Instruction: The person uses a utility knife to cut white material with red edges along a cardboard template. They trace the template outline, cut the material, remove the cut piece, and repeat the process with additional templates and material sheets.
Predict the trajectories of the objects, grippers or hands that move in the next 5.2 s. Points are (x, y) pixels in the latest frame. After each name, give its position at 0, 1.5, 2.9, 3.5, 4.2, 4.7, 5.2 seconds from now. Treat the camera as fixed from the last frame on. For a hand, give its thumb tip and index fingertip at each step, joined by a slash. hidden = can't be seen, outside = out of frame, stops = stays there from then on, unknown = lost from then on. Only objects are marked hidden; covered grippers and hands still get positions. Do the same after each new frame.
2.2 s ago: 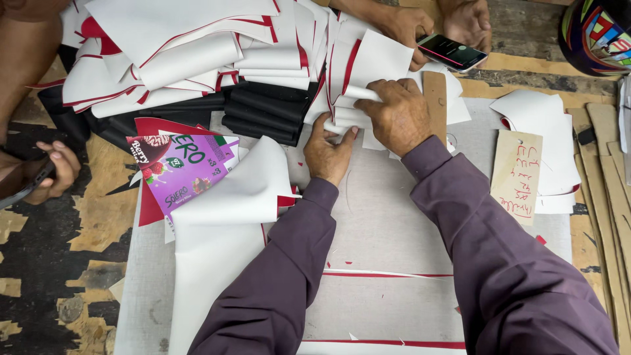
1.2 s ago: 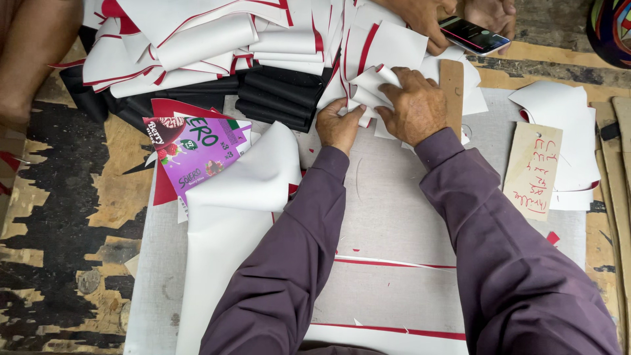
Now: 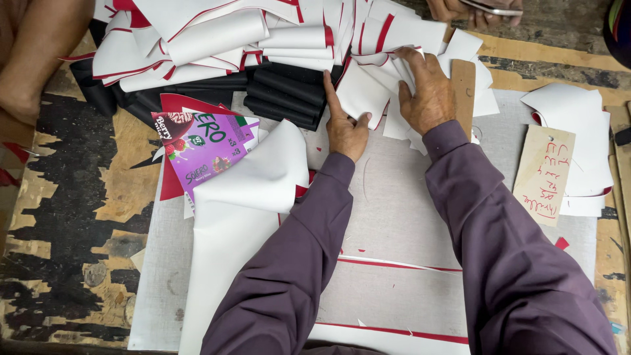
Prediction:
bundle of folded white pieces with red edges: (380, 67) (355, 182) hidden hidden hidden hidden hidden
long thin white and red strip: (399, 264) (391, 264) (426, 264) (383, 298) hidden hidden hidden
teal utility knife: hidden (607, 330) hidden hidden (567, 323) hidden hidden
left hand: (367, 115)/(322, 73) (350, 183)/(331, 137) outside (269, 273)/(271, 256) (269, 267)/(281, 253) (219, 301)/(191, 277) (218, 310)/(188, 297)
right hand: (401, 87)/(401, 53) (412, 257)/(411, 249) (508, 138)/(517, 113) (458, 270)/(457, 272) (529, 326)/(520, 311) (534, 301)/(539, 289) (514, 267)/(519, 257)

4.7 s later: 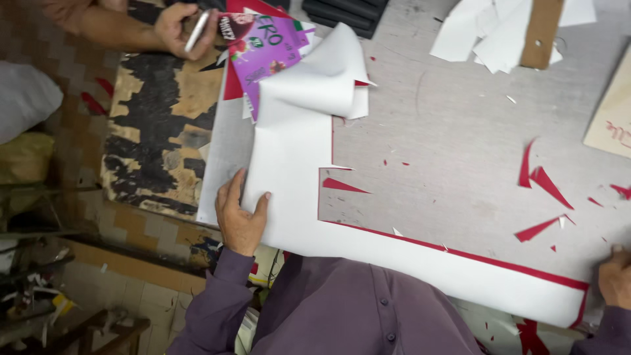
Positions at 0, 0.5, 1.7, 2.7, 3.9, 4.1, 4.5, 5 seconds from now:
teal utility knife: hidden hidden hidden (363, 225) (618, 245) outside (559, 263) (560, 156)
large white sheet with red backing: (434, 268) (434, 268) (434, 268) (434, 268) (456, 230) (444, 233) (446, 237) (449, 220)
left hand: (270, 197)/(248, 171) (269, 207)/(244, 194) (245, 235)/(254, 184) (245, 238)/(248, 180) (234, 131)/(248, 127) (249, 131)/(268, 127) (298, 215)/(303, 161) (311, 168)/(315, 147)
right hand: (596, 241)/(607, 229) (579, 208)/(589, 198) (290, 228)/(266, 212) (387, 228)/(371, 217) outside/(624, 209) outside/(630, 200) (552, 281)/(553, 242) (546, 167)/(545, 153)

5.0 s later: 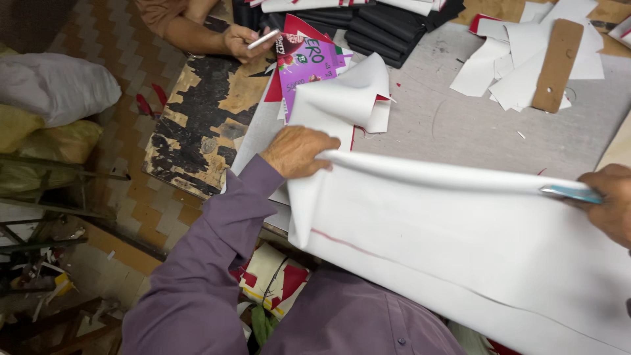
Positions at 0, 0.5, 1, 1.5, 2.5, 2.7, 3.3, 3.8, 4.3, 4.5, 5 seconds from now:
teal utility knife: (572, 194) (517, 324) (538, 309) (552, 296) hidden hidden hidden hidden (527, 212) stops
large white sheet with red backing: (454, 237) (451, 246) (468, 256) (508, 285) outside hidden outside outside stops
white and red sheet with stepped edges: (335, 104) (335, 104) (335, 104) (335, 104) (335, 104) (335, 104) (319, 136) (324, 147) (297, 180) (286, 178) (431, 244)
left hand: (329, 165)/(336, 146) (300, 261)/(302, 230) (375, 225)/(393, 221) (386, 240)/(394, 240) (568, 280)/(615, 260) (537, 317)/(578, 240) (292, 194)/(257, 175) (268, 217)/(266, 198) (221, 247)/(223, 231) (220, 241)/(216, 220) (308, 173)/(316, 144)
right hand: (558, 205)/(557, 191) (528, 326)/(518, 304) (521, 308)/(535, 272) (551, 295)/(559, 286) (514, 327)/(602, 353) outside outside (592, 215)/(613, 212) (385, 137)/(409, 102) (343, 121)/(365, 83) outside/(622, 296)

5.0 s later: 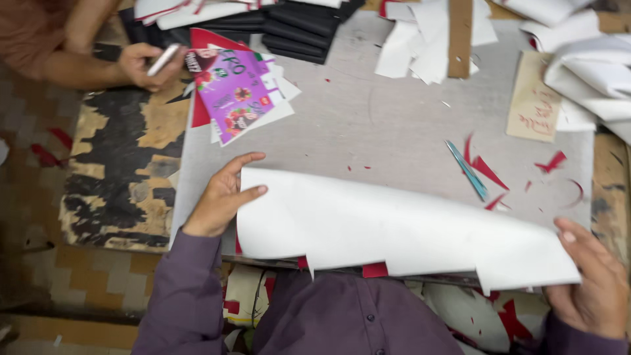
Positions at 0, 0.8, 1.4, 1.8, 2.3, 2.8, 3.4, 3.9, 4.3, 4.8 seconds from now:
white and red sheet with stepped edges: (399, 227) (430, 197) (375, 188) (369, 183) (371, 185) (375, 186) (397, 171) (367, 190) (359, 182) (359, 182)
left hand: (264, 192)/(263, 160) (323, 191)/(322, 174) (342, 184)/(335, 168) (328, 184)/(311, 162) (329, 192)/(306, 169) (326, 209)/(302, 187) (303, 163)/(315, 133) (308, 147)/(317, 123) (328, 162)/(318, 142) (255, 114)/(194, 100)
right hand: (568, 235)/(555, 222) (533, 221)/(545, 210) (379, 206)/(391, 170) (366, 217)/(383, 179) (367, 216)/(383, 179) (381, 200)/(391, 172) (459, 202)/(471, 176) (424, 237)/(472, 225) (389, 226)/(404, 210) (386, 208)/(392, 198)

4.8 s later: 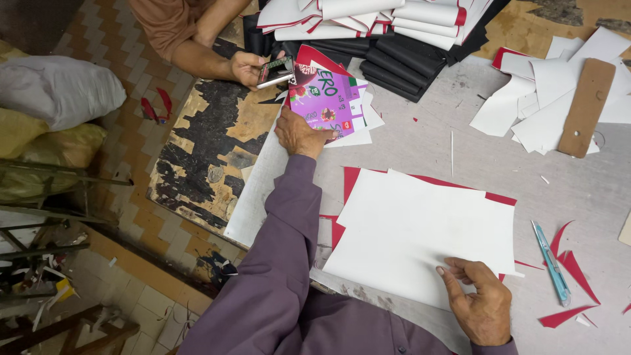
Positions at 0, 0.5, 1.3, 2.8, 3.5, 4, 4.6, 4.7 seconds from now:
purple printed cardboard template: (323, 102) (431, 167) (471, 249) (469, 261) (455, 252) (454, 263) (439, 239) (440, 238)
stack of cut white and red panels: (340, 113) (340, 113) (332, 98) (324, 116) stops
left hand: (335, 134)/(284, 108) (387, 208)/(398, 199) (320, 105)/(290, 81) (415, 274)/(421, 235) (407, 264)/(411, 228) (389, 234)/(402, 235) (391, 218)/(411, 217) (392, 219)/(410, 215)
right hand: (441, 272)/(450, 263) (425, 278)/(465, 236) (473, 270)/(485, 260) (468, 307)/(506, 299) (467, 311)/(478, 302) (520, 318)/(526, 288) (455, 273)/(473, 258) (460, 271)/(474, 259)

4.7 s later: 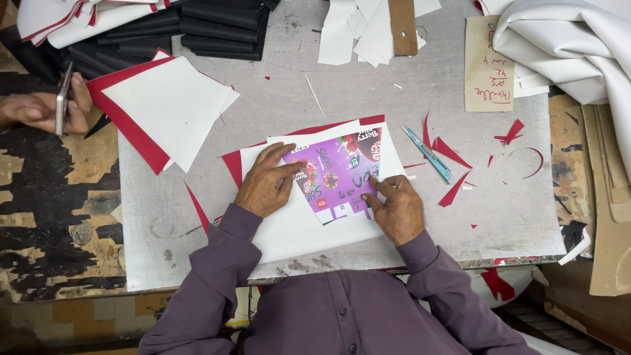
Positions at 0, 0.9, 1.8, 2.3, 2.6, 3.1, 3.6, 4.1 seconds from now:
left hand: (291, 180)/(304, 168) (283, 155)/(282, 133) (276, 144)/(277, 133) (277, 144)/(277, 134) (274, 144)/(275, 134) (310, 176)/(295, 151) (322, 198)/(307, 159) (319, 192)/(299, 139)
right hand: (366, 195)/(372, 179) (384, 132)/(380, 119) (381, 129)/(378, 118) (382, 128)/(376, 119) (381, 129)/(385, 114) (378, 127)/(384, 113) (356, 200)/(367, 160) (352, 203)/(363, 162)

